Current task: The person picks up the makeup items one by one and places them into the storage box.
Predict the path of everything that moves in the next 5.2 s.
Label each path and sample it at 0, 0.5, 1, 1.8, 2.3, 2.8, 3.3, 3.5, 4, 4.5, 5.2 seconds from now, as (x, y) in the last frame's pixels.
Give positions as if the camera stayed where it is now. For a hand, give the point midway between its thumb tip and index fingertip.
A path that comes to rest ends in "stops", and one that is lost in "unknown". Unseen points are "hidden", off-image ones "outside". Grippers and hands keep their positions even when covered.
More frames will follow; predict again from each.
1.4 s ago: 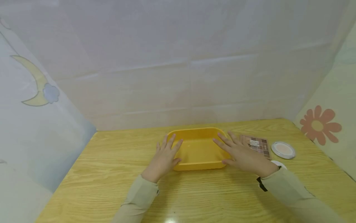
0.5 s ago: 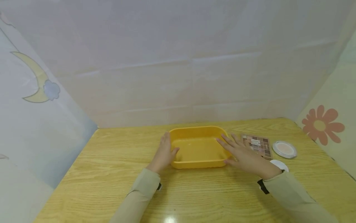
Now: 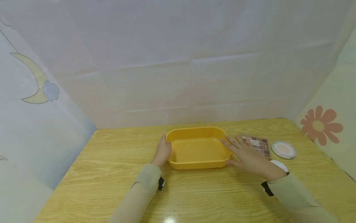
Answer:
right hand: (227, 152) (234, 152) (243, 152) (257, 155) (262, 156) (261, 161) (259, 167) (257, 167) (254, 170) stops

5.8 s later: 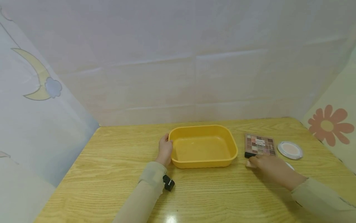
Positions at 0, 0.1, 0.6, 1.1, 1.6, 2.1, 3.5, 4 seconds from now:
peach lipstick tube: (253, 164) (253, 163) (255, 157) (257, 154) (256, 151) (254, 149) (243, 143) (237, 142)
right hand: (257, 167) (258, 166) (258, 159) (260, 151) (260, 147) (259, 143) (246, 137) (242, 137)

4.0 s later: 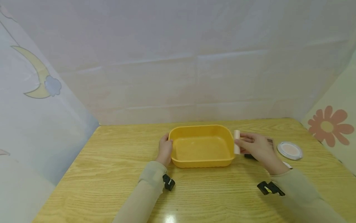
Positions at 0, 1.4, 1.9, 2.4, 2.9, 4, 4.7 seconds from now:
peach lipstick tube: (237, 142) (228, 140) (223, 138) (219, 137) (214, 137) (203, 141) (199, 145)
right hand: (242, 137) (231, 135) (226, 133) (222, 132) (218, 133) (206, 139) (201, 142)

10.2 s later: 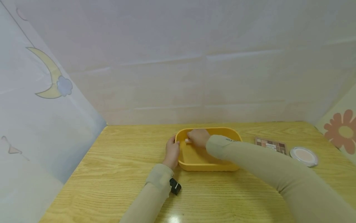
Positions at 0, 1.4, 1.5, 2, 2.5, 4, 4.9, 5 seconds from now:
right hand: (193, 142) (191, 142) (191, 142) (192, 141) (193, 139) (208, 138) (218, 135) (220, 135)

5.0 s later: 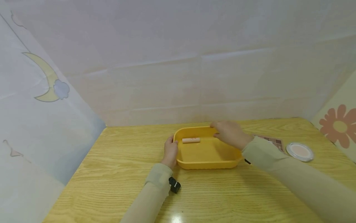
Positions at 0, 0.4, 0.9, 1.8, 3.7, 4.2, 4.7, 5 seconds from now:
right hand: (217, 133) (223, 132) (227, 133) (239, 135) (255, 144) (257, 151) (259, 152) (262, 153)

